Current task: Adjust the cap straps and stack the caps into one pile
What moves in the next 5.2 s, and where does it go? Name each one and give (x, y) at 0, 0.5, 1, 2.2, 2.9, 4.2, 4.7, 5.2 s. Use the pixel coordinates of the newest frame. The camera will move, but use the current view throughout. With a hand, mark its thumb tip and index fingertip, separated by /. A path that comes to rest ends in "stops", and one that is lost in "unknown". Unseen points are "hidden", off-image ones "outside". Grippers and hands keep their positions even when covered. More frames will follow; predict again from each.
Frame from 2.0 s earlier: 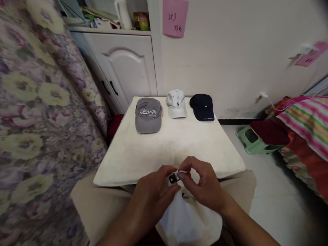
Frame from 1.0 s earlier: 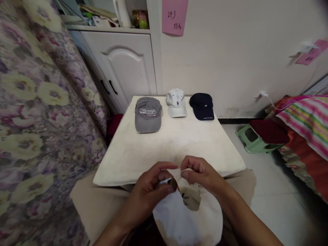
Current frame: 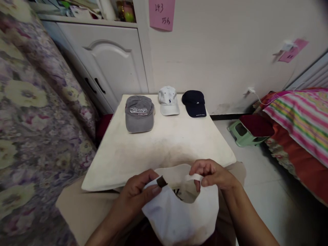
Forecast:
white CK logo cap: (181, 207) (179, 191) (176, 183) (173, 172) (173, 166) (167, 149) (133, 83) (134, 112)
left hand: (163, 186)/(160, 191) (153, 179)/(158, 178) (149, 159)/(155, 151) (152, 152)/(151, 146) (156, 160)/(158, 153) (153, 159)/(157, 144) (127, 97)/(125, 88) (128, 121)/(126, 113)
right hand: (204, 186)/(191, 176) (204, 158)/(200, 149) (207, 159)/(197, 150) (196, 144)/(191, 142) (191, 155)/(185, 147) (196, 150)/(188, 150) (188, 157)/(186, 156) (187, 158)/(184, 157)

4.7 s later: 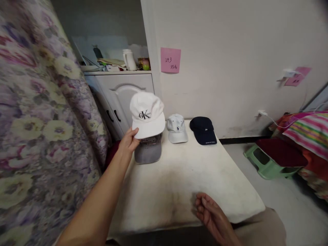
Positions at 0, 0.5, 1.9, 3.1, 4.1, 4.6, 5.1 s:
white CK logo cap: (147, 115) (146, 140) (147, 142) stops
light blue polo cap: (177, 128) (177, 128) (177, 128) (177, 128) (177, 128) (180, 129) (191, 184)
left hand: (141, 129)/(139, 121) (140, 151)/(138, 142) (150, 161)/(138, 148) (162, 155)/(167, 146) (173, 138)/(175, 138) (176, 140)/(178, 140) (186, 223)/(189, 208)
right hand: (204, 200)/(200, 197) (202, 201)/(199, 198) (201, 200)/(199, 199) (202, 199)/(198, 199) (203, 197)/(198, 197) (203, 195)/(197, 191) (213, 185)/(205, 182)

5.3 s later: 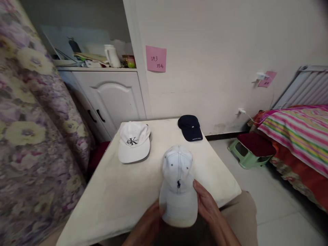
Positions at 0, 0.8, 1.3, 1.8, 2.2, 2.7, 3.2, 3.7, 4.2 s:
light blue polo cap: (178, 185) (177, 201) (177, 220) (184, 236) (187, 235) (194, 243) outside outside outside
left hand: (167, 206)/(174, 196) (151, 183)/(158, 183) (143, 196)/(146, 194) (146, 223)/(152, 213) (154, 222)/(155, 219) (173, 232)/(166, 239) (178, 245)/(176, 245) outside/(176, 245) (169, 240)/(170, 239)
right hand: (196, 183)/(191, 179) (204, 191)/(198, 185) (211, 199)/(206, 198) (214, 209)/(213, 212) (216, 202)/(212, 203) (224, 199)/(216, 196) (179, 244)/(174, 234) outside/(182, 241) (180, 243)/(186, 229)

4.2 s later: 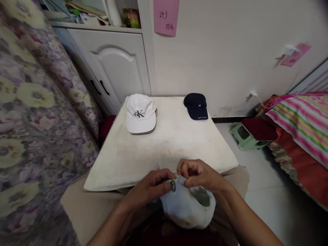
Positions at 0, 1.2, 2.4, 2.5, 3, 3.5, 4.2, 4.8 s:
light blue polo cap: (188, 204) (179, 203) (178, 201) (178, 203) (180, 203) (175, 202) (173, 192) (174, 190)
left hand: (175, 186)/(175, 187) (174, 180)/(170, 188) (172, 178)/(173, 185) (172, 180)/(175, 182) (174, 182)/(174, 184) (168, 181)/(166, 178) (160, 177)/(158, 172) (159, 167)/(156, 167)
right hand: (185, 188)/(189, 181) (176, 183)/(177, 183) (185, 175)/(182, 174) (183, 176)/(180, 174) (177, 183)/(176, 172) (174, 179)/(175, 184) (186, 164)/(188, 170) (189, 190)/(185, 190)

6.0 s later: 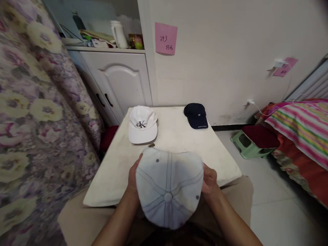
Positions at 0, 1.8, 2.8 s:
light blue polo cap: (169, 187) (181, 177) (138, 120)
right hand: (201, 173)/(191, 167) (204, 164)/(202, 160) (197, 167)/(194, 165)

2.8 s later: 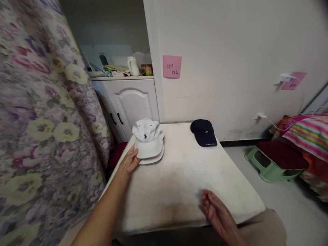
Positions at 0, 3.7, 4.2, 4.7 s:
right hand: (210, 196)/(206, 192) (211, 202)/(208, 200) (210, 202)/(208, 199) (212, 191)/(209, 188)

